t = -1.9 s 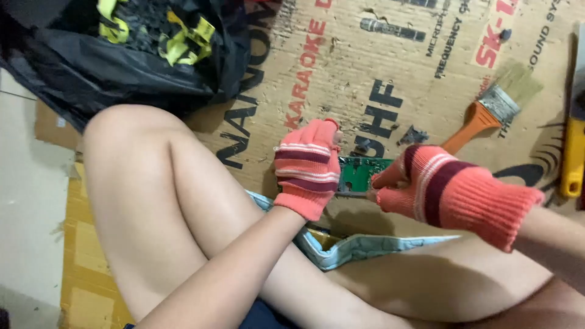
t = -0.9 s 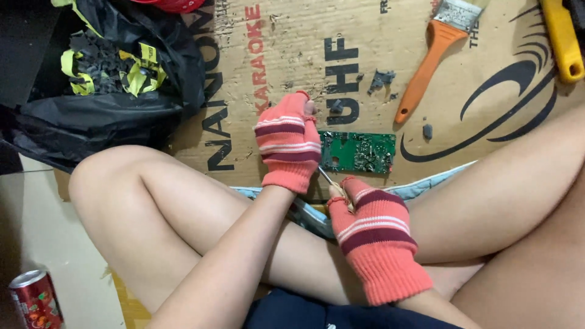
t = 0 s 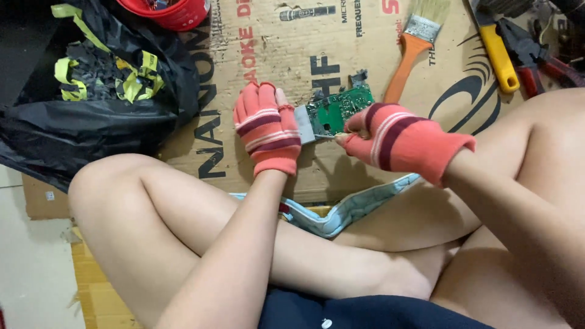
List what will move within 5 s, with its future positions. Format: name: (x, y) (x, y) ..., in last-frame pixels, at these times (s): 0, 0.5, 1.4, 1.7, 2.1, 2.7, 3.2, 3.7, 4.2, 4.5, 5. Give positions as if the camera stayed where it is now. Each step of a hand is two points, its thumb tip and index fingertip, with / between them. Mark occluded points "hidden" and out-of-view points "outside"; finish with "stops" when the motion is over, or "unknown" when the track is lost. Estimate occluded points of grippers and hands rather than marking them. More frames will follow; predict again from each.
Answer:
green circuit board: (335, 112) (336, 115) (339, 123) (339, 123) (335, 125) (319, 140) (345, 129) (340, 160) (341, 140) stops
screwdriver with taped handle: (343, 136) (339, 152) (331, 170) (338, 157) (355, 138) (335, 125) (348, 155) (377, 188) (377, 170) (366, 173) (367, 172)
left hand: (277, 94)/(271, 90) (283, 108)/(269, 91) (284, 111)/(280, 103) (280, 107)/(278, 101) (271, 109)/(269, 99) (305, 145)/(291, 124) (299, 142)/(304, 119) (322, 190)/(306, 149) (322, 169)/(304, 141) (320, 169)/(303, 139) (317, 170)/(304, 139)
right hand: (347, 141)/(344, 143) (338, 158)/(335, 151) (329, 178)/(333, 164) (346, 164)/(336, 156) (358, 147)/(354, 137) (331, 135)/(333, 121) (357, 173)/(348, 152) (385, 203)/(379, 181) (385, 179)/(380, 165) (369, 179)/(370, 171) (371, 179)/(372, 168)

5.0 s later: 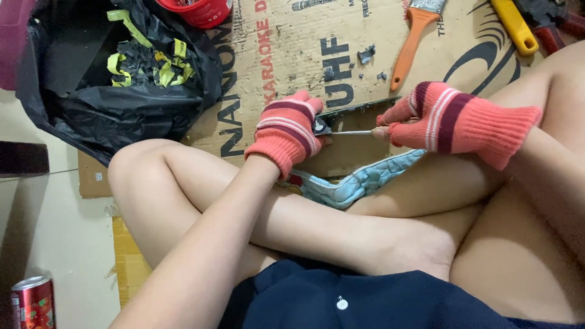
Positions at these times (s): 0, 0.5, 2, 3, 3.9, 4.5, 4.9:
green circuit board: (355, 111) (354, 112) (336, 77) (337, 77) (355, 82) (343, 81) (343, 80)
screwdriver with taped handle: (376, 133) (375, 131) (371, 134) (367, 121) (364, 126) (372, 125) (367, 122)
left hand: (329, 142)/(317, 114) (325, 145)/(316, 113) (341, 128)/(309, 112) stops
right hand: (379, 137)/(382, 131) (381, 135)/(380, 134) (383, 148)/(376, 132) (381, 135)/(376, 121) (362, 127)/(378, 138) (382, 133)/(373, 122) (377, 134)/(369, 118)

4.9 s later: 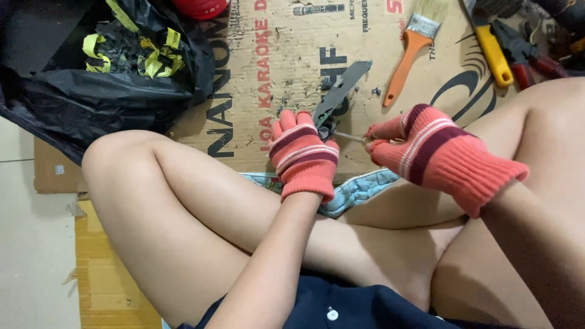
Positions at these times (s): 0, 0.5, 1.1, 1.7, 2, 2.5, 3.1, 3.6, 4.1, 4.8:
green circuit board: (339, 94) (339, 95) (347, 96) (337, 105) (326, 103) (326, 106) (335, 99) (352, 102) (344, 105) (317, 130)
screwdriver with taped handle: (367, 141) (373, 119) (347, 108) (351, 108) (382, 107) (385, 103) (310, 147) (294, 142) (278, 138) hidden
small black fragment: hidden hidden hidden (331, 135) (357, 114) (358, 141) stops
left hand: (330, 143)/(304, 117) (325, 143)/(308, 122) (318, 133)/(318, 132) (316, 155)/(307, 133) (310, 147)/(301, 127) (322, 155)/(297, 121) (323, 141)/(297, 108) (326, 138)/(304, 113) (318, 139)/(301, 118) (312, 153)/(295, 134)
right hand: (377, 154)/(368, 137) (367, 149)/(372, 118) (333, 131)/(337, 129) (344, 135)/(351, 126) (355, 119)/(361, 109) (381, 120)/(374, 102) (313, 161)/(317, 146) (284, 160)/(310, 158) (284, 128)/(289, 149) (292, 70)/(281, 87)

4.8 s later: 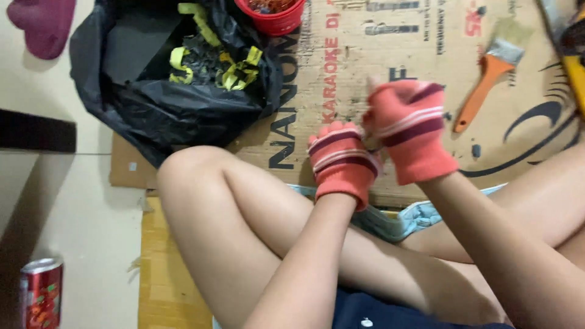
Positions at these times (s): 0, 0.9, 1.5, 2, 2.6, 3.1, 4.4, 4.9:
green circuit board: (373, 146) (378, 131) (392, 116) (399, 113) (398, 110) (392, 116) (407, 103) (389, 115)
screwdriver with taped handle: hidden (389, 137) (407, 130) (411, 130) (412, 125) (503, 100) (519, 136) (519, 136)
orange-handled paintbrush: (495, 68) (495, 68) (495, 68) (495, 68) outside (421, 6) stops
left hand: (366, 169)/(349, 149) (371, 166)/(351, 150) (376, 158)/(352, 142) (372, 152)/(349, 137) (366, 146)/(345, 132) (369, 148)/(349, 133) (381, 144)/(368, 140) (388, 145)/(363, 136)
right hand: (374, 95)/(358, 110) (425, 61)/(420, 104) (462, 57)/(459, 92) (472, 61)/(466, 102) (458, 71)/(455, 84) (569, 94)/(577, 88) (388, 146)/(392, 139) (394, 154)/(397, 139)

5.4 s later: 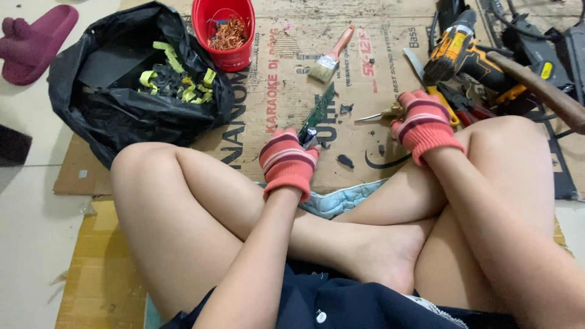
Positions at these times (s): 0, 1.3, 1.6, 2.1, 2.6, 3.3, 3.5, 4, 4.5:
green circuit board: (317, 116) (311, 136) (320, 124) (323, 126) (322, 126) (317, 136) (322, 132) (328, 124) (327, 130)
screwdriver with taped handle: (389, 112) hidden (324, 137) (333, 136) (334, 138) (323, 143) (319, 145) (324, 131) (329, 141)
left hand: (319, 143)/(298, 134) (320, 146)/(302, 135) (320, 145)/(302, 133) (318, 147)/(301, 136) (314, 159)/(299, 148) (317, 159)/(304, 148) (316, 160)/(302, 149) (314, 162)/(301, 149) (312, 155)/(296, 144)
right hand: (397, 119)/(401, 104) (320, 117)/(323, 121) (331, 131)/(335, 127) (339, 118)/(352, 137) (342, 116)/(351, 134) (313, 128)/(325, 133) (325, 123)/(331, 132) (342, 113)/(344, 111) (333, 122)/(335, 126)

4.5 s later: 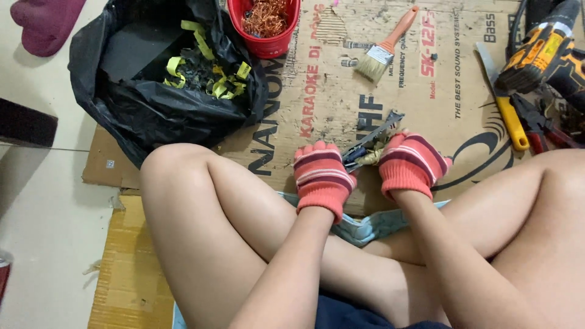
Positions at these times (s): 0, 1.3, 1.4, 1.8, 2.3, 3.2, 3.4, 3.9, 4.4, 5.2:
green circuit board: (368, 141) (387, 123) (385, 123) (390, 124) (385, 122) (358, 120) (377, 127) (376, 125) (372, 168) (370, 176)
screwdriver with taped handle: (370, 158) (466, 169) stops
red and black pliers: (537, 127) (537, 127) (537, 127) (537, 127) (528, 120) (513, 106) (498, 128) (518, 137) (427, 204) (427, 216)
left hand: (348, 167)/(331, 152) (364, 158)/(348, 143) (366, 157)/(348, 143) (377, 153)/(353, 148) (366, 157)/(349, 140) (362, 149)/(341, 142) (370, 155)/(345, 146) (367, 154)/(344, 136) (334, 189)/(330, 149) (336, 192)/(320, 172)
right hand: (379, 136)/(378, 137) (378, 156)/(381, 141) (377, 158)/(382, 142) (386, 151)/(383, 145) (487, 117)/(497, 117) (510, 132)/(540, 130) (506, 110)/(532, 115) (552, 167)/(525, 138) (478, 239)/(438, 236) (486, 256)/(459, 265)

